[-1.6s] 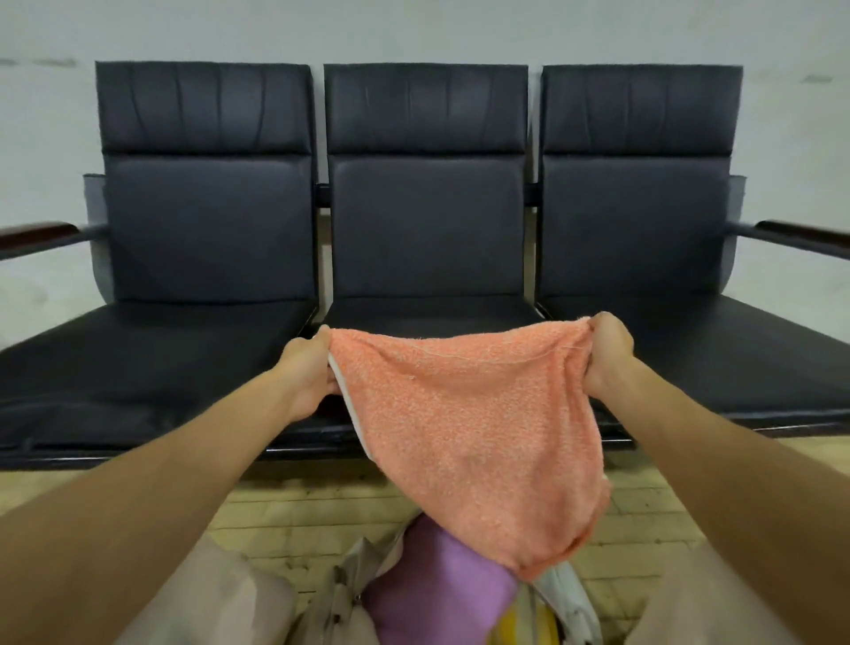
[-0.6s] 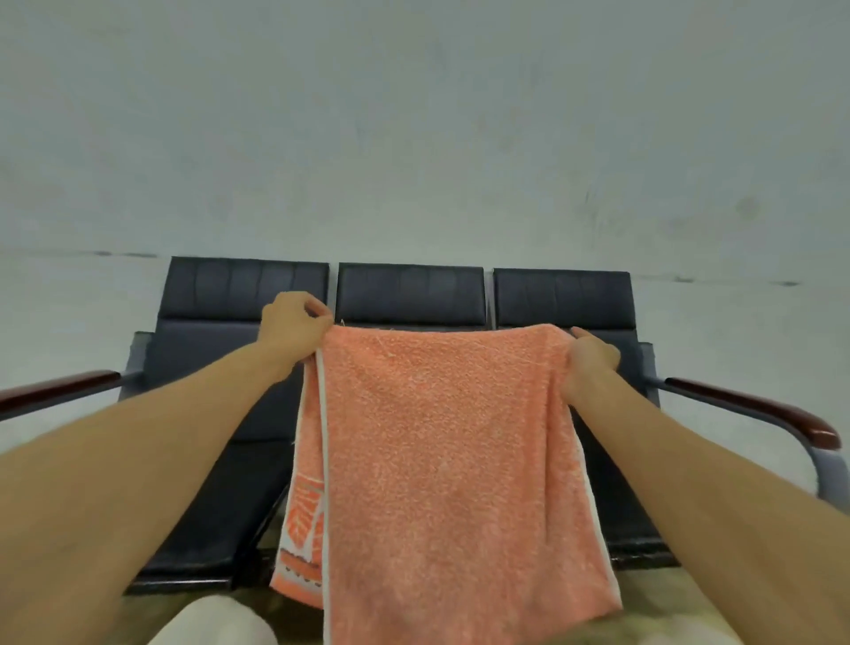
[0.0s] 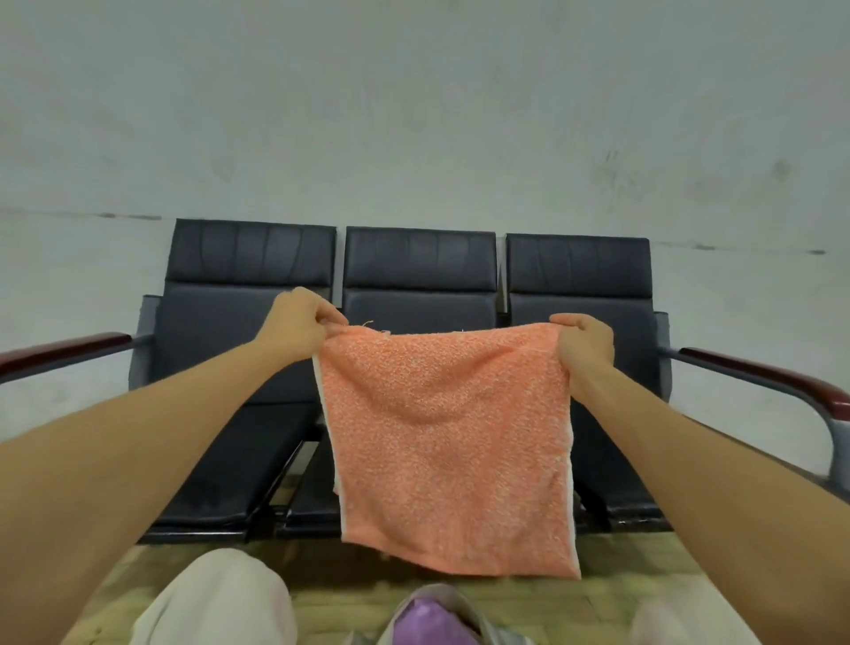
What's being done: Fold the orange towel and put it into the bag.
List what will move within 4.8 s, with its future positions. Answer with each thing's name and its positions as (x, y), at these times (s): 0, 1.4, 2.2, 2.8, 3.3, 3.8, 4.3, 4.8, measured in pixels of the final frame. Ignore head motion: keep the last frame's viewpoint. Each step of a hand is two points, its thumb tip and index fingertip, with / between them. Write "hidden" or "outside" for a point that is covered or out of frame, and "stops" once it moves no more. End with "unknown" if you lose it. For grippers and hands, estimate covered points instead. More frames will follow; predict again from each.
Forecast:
orange towel: (452, 446) (420, 448) (415, 470) (404, 470) (406, 480) (422, 493) (421, 498) (423, 521)
left hand: (345, 325)/(347, 322) (301, 329)/(311, 326) (299, 345)/(307, 343) (305, 359)/(320, 360) (320, 362)/(323, 362) (320, 381)/(329, 381) (353, 408)/(358, 416) (366, 490)/(366, 488)
right hand: (561, 340)/(549, 316) (538, 367)/(541, 371) (554, 367)/(538, 370) (541, 383)/(525, 385) (534, 381)/(523, 384) (537, 390)/(525, 390) (501, 408)/(500, 415) (477, 499)/(471, 489)

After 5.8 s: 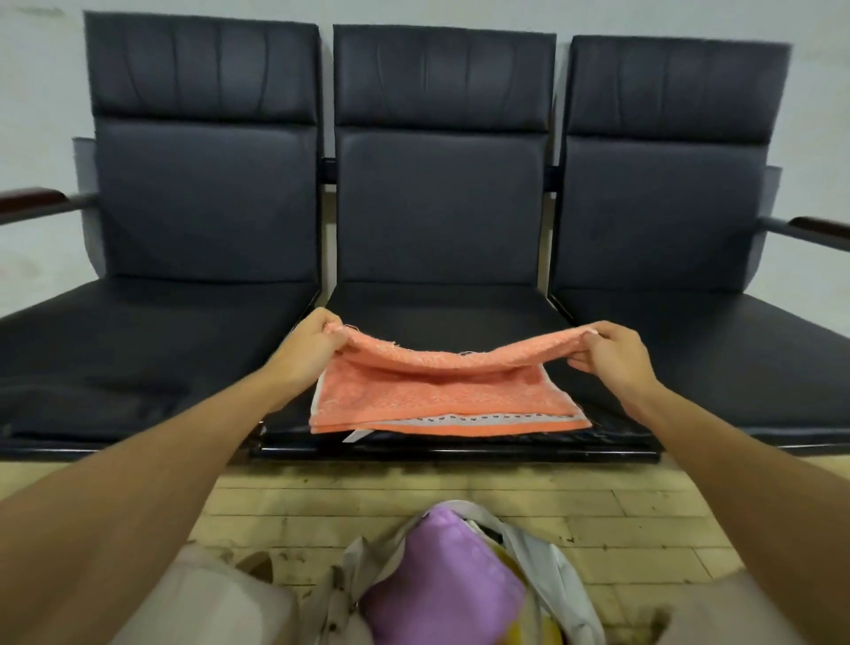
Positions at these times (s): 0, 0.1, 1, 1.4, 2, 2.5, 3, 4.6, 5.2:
orange towel: (449, 388) (449, 394) (437, 400) (446, 404) (495, 414) (480, 392) (466, 457) (497, 635) (492, 615)
white bag: (452, 585) (452, 585) (452, 585) (452, 585) (452, 585) (452, 585) (452, 585) hidden outside
left hand: (351, 329)/(349, 335) (351, 333)/(348, 360) (347, 375)/(322, 382) (361, 335)/(348, 341) (547, 374)/(541, 377) (411, 374)/(424, 375) (423, 447)/(426, 415) unknown
right hand: (587, 339)/(567, 338) (590, 344)/(568, 352) (533, 376)/(554, 389) (512, 373)/(522, 381) (548, 348)/(518, 377) (498, 360)/(496, 364) (474, 398)/(454, 398) outside/(495, 590) (485, 620)/(494, 577)

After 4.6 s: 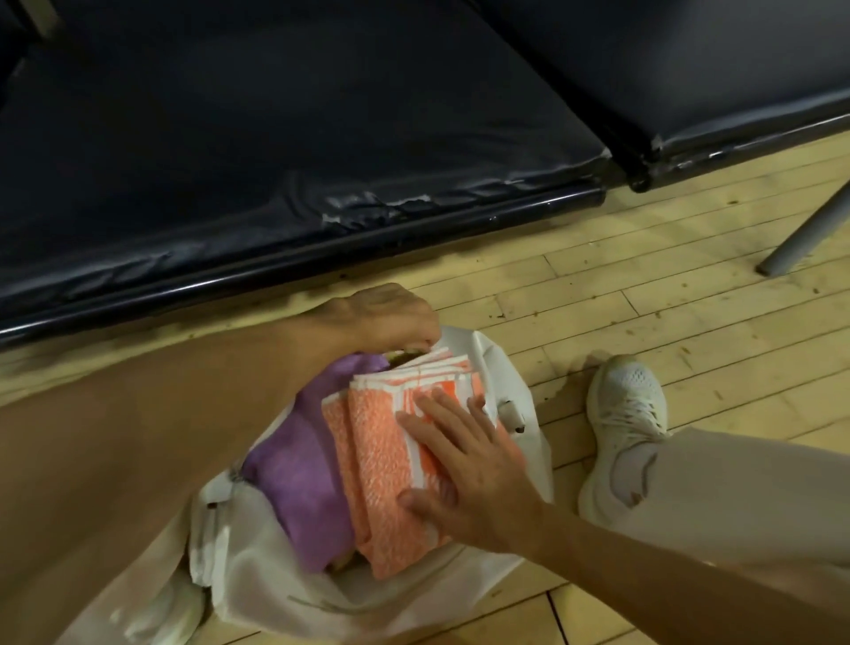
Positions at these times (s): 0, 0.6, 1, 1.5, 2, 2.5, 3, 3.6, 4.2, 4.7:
orange towel: (405, 459) (406, 427) (401, 440) (415, 434) (436, 399) (409, 434) (407, 443) (418, 396) (406, 425) (406, 425)
white bag: hidden (379, 508) (371, 526) (371, 538) (371, 538) (371, 538) (376, 515) (375, 511) (379, 525) (377, 517)
purple towel: (305, 465) (305, 465) (305, 465) (318, 443) (328, 460) (312, 480) (314, 464) (314, 464) (326, 428) (329, 414)
right hand: (401, 493)/(403, 409) (400, 436)/(411, 387) (413, 428)/(420, 365) (418, 522)/(403, 462) (462, 452)/(446, 413) (427, 488)/(413, 458) (389, 473)/(394, 389) (390, 412)/(400, 352) (334, 483)/(329, 481) (334, 443)/(334, 430)

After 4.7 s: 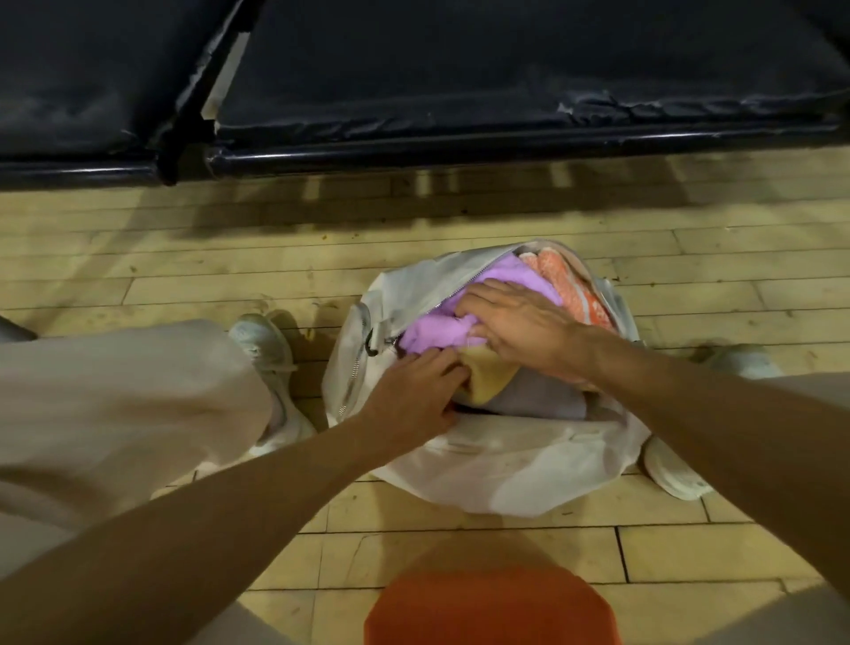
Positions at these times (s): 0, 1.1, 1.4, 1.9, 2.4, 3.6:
orange towel: (574, 293) (574, 293) (574, 293) (574, 293) (571, 382) (583, 369)
white bag: (489, 412) (489, 419) (490, 421) (488, 425) (495, 430) (495, 416)
purple towel: (475, 309) (470, 327) (442, 352) (482, 353) (482, 365) (504, 341)
left hand: (447, 420)/(456, 390) (394, 416)/(397, 423) (389, 437)/(381, 441) (488, 400)/(488, 341) (480, 340)/(479, 335) (518, 270)/(508, 262)
right hand: (477, 333)/(470, 327) (450, 365)/(443, 364) (410, 405)/(416, 405) (567, 282)/(558, 289) (545, 334)/(537, 300) (564, 314)/(574, 292)

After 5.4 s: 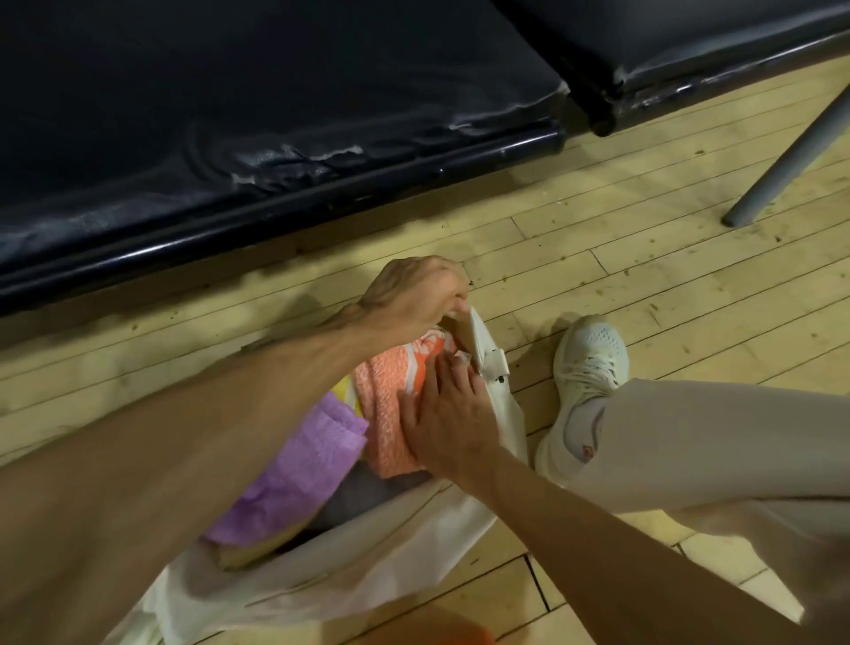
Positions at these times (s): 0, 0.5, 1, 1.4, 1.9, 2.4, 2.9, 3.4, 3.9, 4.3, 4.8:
orange towel: (402, 396) (398, 407) (393, 418) (406, 379) (406, 370) (404, 371) (408, 403) (388, 425) (302, 506) stops
white bag: hidden hidden (337, 505) (348, 502) (361, 497) (362, 506) (350, 510) (350, 531) (350, 534) (341, 532) (339, 541)
purple towel: (295, 468) (295, 468) (295, 468) (295, 468) (295, 468) (295, 468) (264, 481) (242, 546) (186, 553) outside outside

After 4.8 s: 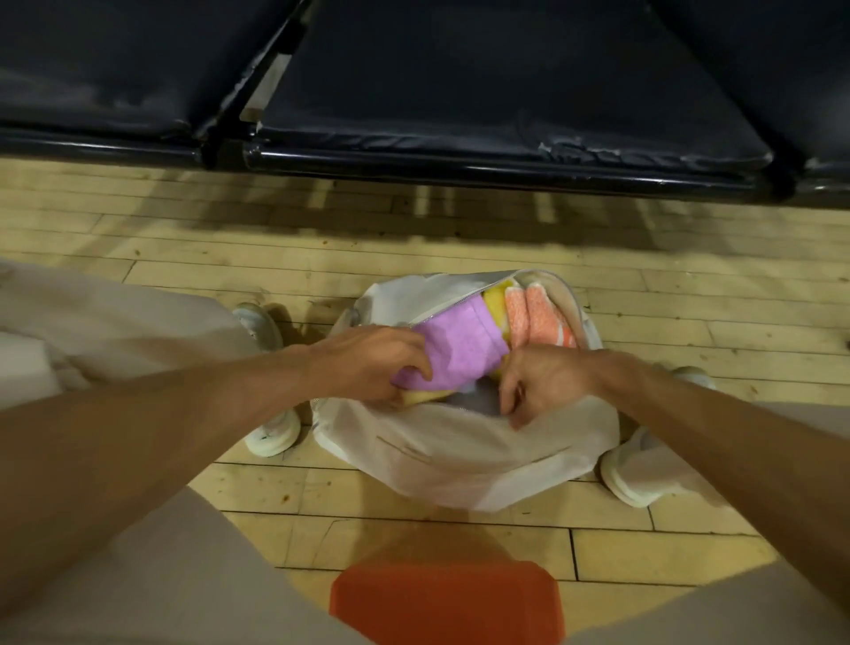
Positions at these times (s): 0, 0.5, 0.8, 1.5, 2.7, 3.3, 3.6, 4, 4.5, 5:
orange towel: (538, 319) (538, 319) (538, 319) (538, 319) (560, 326) (572, 382) (553, 358) (564, 350) (555, 328) (570, 352)
purple towel: (452, 346) (452, 346) (457, 334) (428, 349) (456, 347) (457, 348) (458, 351) (458, 352) (444, 354) (444, 354)
yellow towel: (497, 306) (497, 306) (497, 306) (497, 306) (497, 306) (506, 363) (504, 354) (498, 345) (505, 333) (505, 333)
left hand: (401, 397)/(427, 375) (441, 407)/(447, 396) (431, 381)/(427, 374) (405, 388)/(381, 392) (438, 354)/(465, 322) (454, 355)/(472, 304) (463, 347)/(472, 299) (463, 326)/(481, 309) (494, 278)/(489, 276) (485, 289)/(481, 299)
right hand: (513, 424)/(501, 416) (533, 425)/(535, 427) (475, 359)/(465, 333) (440, 381)/(432, 391) (473, 337)/(515, 296) (522, 392)/(498, 370) (514, 329)/(525, 306) (488, 328)/(510, 298) (504, 344)/(517, 326) (494, 371)/(522, 328)

